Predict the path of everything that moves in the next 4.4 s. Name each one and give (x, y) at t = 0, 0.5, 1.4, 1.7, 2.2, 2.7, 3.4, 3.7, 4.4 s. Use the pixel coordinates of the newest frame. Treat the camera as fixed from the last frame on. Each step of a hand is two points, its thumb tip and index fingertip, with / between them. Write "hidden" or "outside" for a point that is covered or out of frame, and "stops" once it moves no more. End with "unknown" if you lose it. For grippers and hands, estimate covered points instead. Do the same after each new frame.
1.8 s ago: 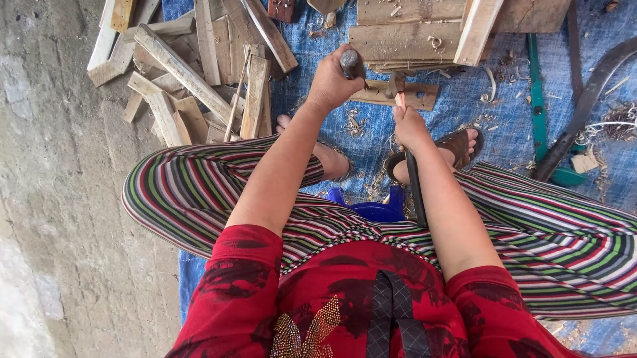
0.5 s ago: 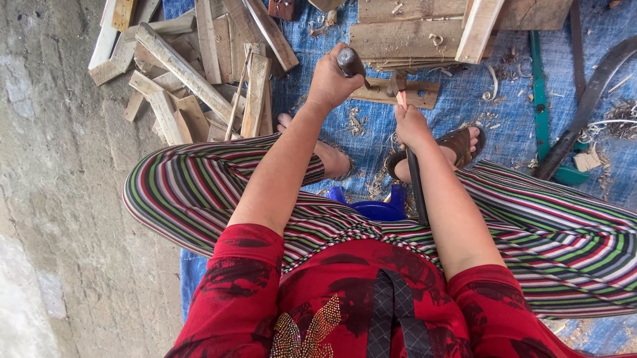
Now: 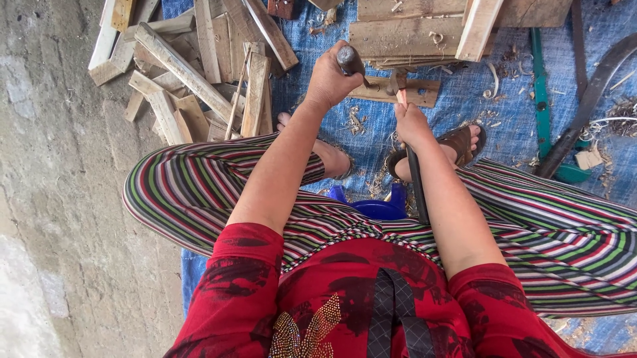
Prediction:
dark-handled chisel: (352, 65) (354, 64) (356, 64) (366, 66) (374, 66) (375, 70) (371, 71) (372, 78) (338, 57)
claw hammer with black grip: (409, 142) (409, 142) (410, 142) (410, 142) (425, 147) (417, 135) (419, 141) (419, 148) (407, 144)
left hand: (357, 79)/(354, 59) (360, 78)/(357, 58) (361, 77)/(359, 59) (369, 81)/(368, 61) (374, 83)/(377, 58) (376, 87)/(383, 45) (370, 88)/(372, 62) (380, 93)/(373, 67) (345, 63)/(341, 48)
right hand: (399, 104)/(399, 117) (399, 105)/(398, 117) (400, 104)/(399, 117) (400, 104)/(400, 117) (413, 111)/(409, 120) (400, 108)/(399, 106) (410, 108)/(397, 113) (411, 110)/(408, 122) (394, 107)/(397, 119)

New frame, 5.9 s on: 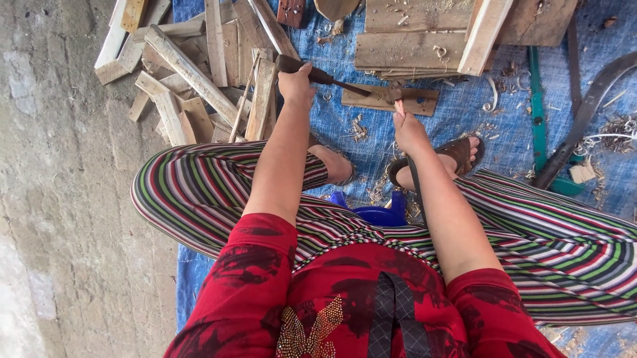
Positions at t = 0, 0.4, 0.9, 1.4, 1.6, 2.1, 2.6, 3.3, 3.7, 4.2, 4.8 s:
dark-handled chisel: (322, 77) (327, 69) (368, 71) (359, 69) (359, 69) (358, 68) (358, 66) (377, 76) (381, 81) (379, 78) (368, 79)
claw hammer with black grip: (408, 151) (408, 151) (407, 150) (407, 150) (407, 150) (409, 150) (408, 150) (462, 119) (426, 128) (424, 132) (425, 162)
left hand: (307, 63)/(297, 69) (323, 59)/(309, 55) (370, 85)/(372, 59) (362, 80)/(362, 57) (362, 80)/(360, 59) (363, 80)/(359, 57) (365, 77)/(359, 54) (379, 86)/(379, 68) (389, 95)/(380, 74) (390, 94)/(380, 67) (378, 93)/(368, 70)
right hand: (397, 113)/(400, 125) (398, 113)/(400, 124) (397, 111)/(401, 123) (398, 111)/(401, 123) (398, 111)/(401, 123) (398, 111)/(401, 123) (399, 111)/(401, 124) (455, 121)/(440, 98) (415, 120)/(407, 117) (415, 122)/(405, 114) (418, 111)/(404, 131)

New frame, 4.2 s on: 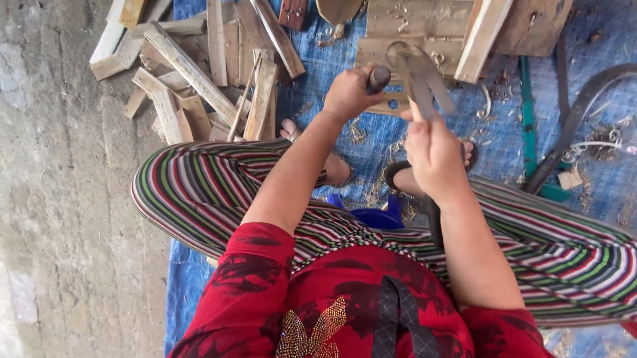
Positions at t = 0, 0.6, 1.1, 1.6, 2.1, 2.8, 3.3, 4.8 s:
dark-handled chisel: (377, 81) (366, 82) (363, 83) (319, 91) (336, 81) (351, 77) (338, 58) (364, 84)
claw hammer with black grip: (424, 134) (422, 164) (392, 163) (405, 173) (408, 173) (410, 172) (410, 171) (414, 169)
left hand: (388, 97)/(378, 70) (376, 95)/(367, 73) (369, 87)/(360, 77) (312, 97)/(297, 86) (335, 84)/(332, 66) (348, 90)/(356, 66) (343, 74)/(347, 47) (366, 97)/(367, 74)
right hand: (416, 124)/(405, 116) (416, 114)/(401, 133) (378, 133)/(384, 140) (393, 137)/(394, 147) (396, 138)/(394, 145) (396, 137)/(396, 144) (396, 136)/(397, 144) (401, 134)/(399, 142)

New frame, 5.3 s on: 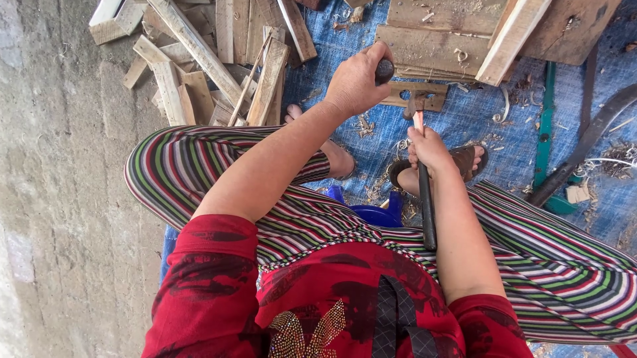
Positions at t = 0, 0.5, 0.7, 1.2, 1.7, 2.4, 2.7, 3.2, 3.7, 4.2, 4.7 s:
dark-handled chisel: (383, 73) (385, 74) (385, 73) (383, 89) (384, 94) (388, 89) (383, 91) (389, 75) (348, 80) (353, 76) (398, 79)
left hand: (383, 85)/(388, 62) (383, 88)/(388, 64) (383, 87)/(388, 63) (383, 102)/(390, 86) (390, 107)/(391, 92) (389, 104)/(392, 85) (390, 108)/(389, 90) (390, 86)/(383, 70) (336, 90)/(332, 83) (341, 82)/(353, 59) (391, 92)/(405, 70)
right hand: (412, 128)/(410, 137) (412, 129)/(410, 137) (411, 129)/(410, 137) (414, 125)/(409, 131) (407, 138)/(396, 135) (421, 150)/(406, 135) (397, 139)/(403, 132) (415, 131)/(408, 140) (411, 126)/(404, 136) stops

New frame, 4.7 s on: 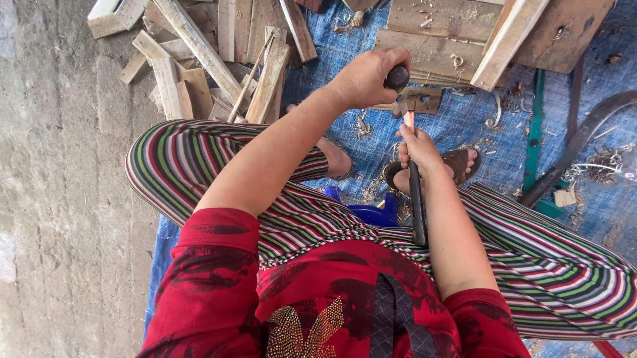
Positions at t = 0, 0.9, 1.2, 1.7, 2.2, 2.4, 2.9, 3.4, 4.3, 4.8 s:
dark-handled chisel: (395, 80) (393, 86) (393, 85) (392, 85) (391, 85) (391, 86) (393, 86) (393, 86) (394, 98) (395, 97)
claw hammer with black grip: (414, 167) (415, 166) (415, 166) (416, 166) (415, 165) (416, 165) (416, 165) (417, 165) (487, 160) (461, 177)
left hand: (388, 92)/(403, 71) (389, 98)/(395, 73) (387, 98)/(395, 72) (386, 100)/(395, 73) (385, 100)/(395, 73) (385, 99)/(395, 71) (386, 98)/(395, 72) (387, 99)/(395, 73) (388, 110)/(396, 93) (390, 112)/(396, 92)
right hand: (403, 125)/(397, 136) (405, 125)/(399, 134) (405, 124)/(399, 134) (405, 125)/(400, 134) (405, 124)/(399, 134) (405, 125)/(399, 134) (405, 124)/(400, 134) (405, 124)/(400, 134) (497, 167)/(459, 137) (451, 184)/(446, 141)

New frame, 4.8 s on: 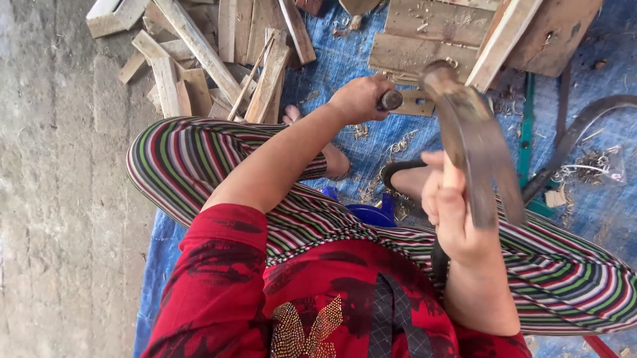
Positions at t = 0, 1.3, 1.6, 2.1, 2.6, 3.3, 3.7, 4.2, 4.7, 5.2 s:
dark-handled chisel: (389, 100) (389, 99) (390, 94) (373, 96) (356, 98) (340, 98) (334, 101) (344, 92) (382, 75) (413, 124)
claw hammer with black grip: (454, 179) (419, 180) (435, 176) (416, 169) stops
left hand: (385, 114)/(391, 95) (384, 113)/(390, 94) (389, 103)/(390, 85) (366, 106)/(367, 103) (341, 115)/(344, 102) (322, 119)/(336, 94) (310, 123)/(308, 115) (331, 105)/(334, 82) (376, 86)/(393, 63) (405, 133)/(421, 116)
right hand: (445, 185)/(440, 143) (409, 146)/(396, 149) (434, 148)/(412, 147) (412, 129)/(403, 137) stops

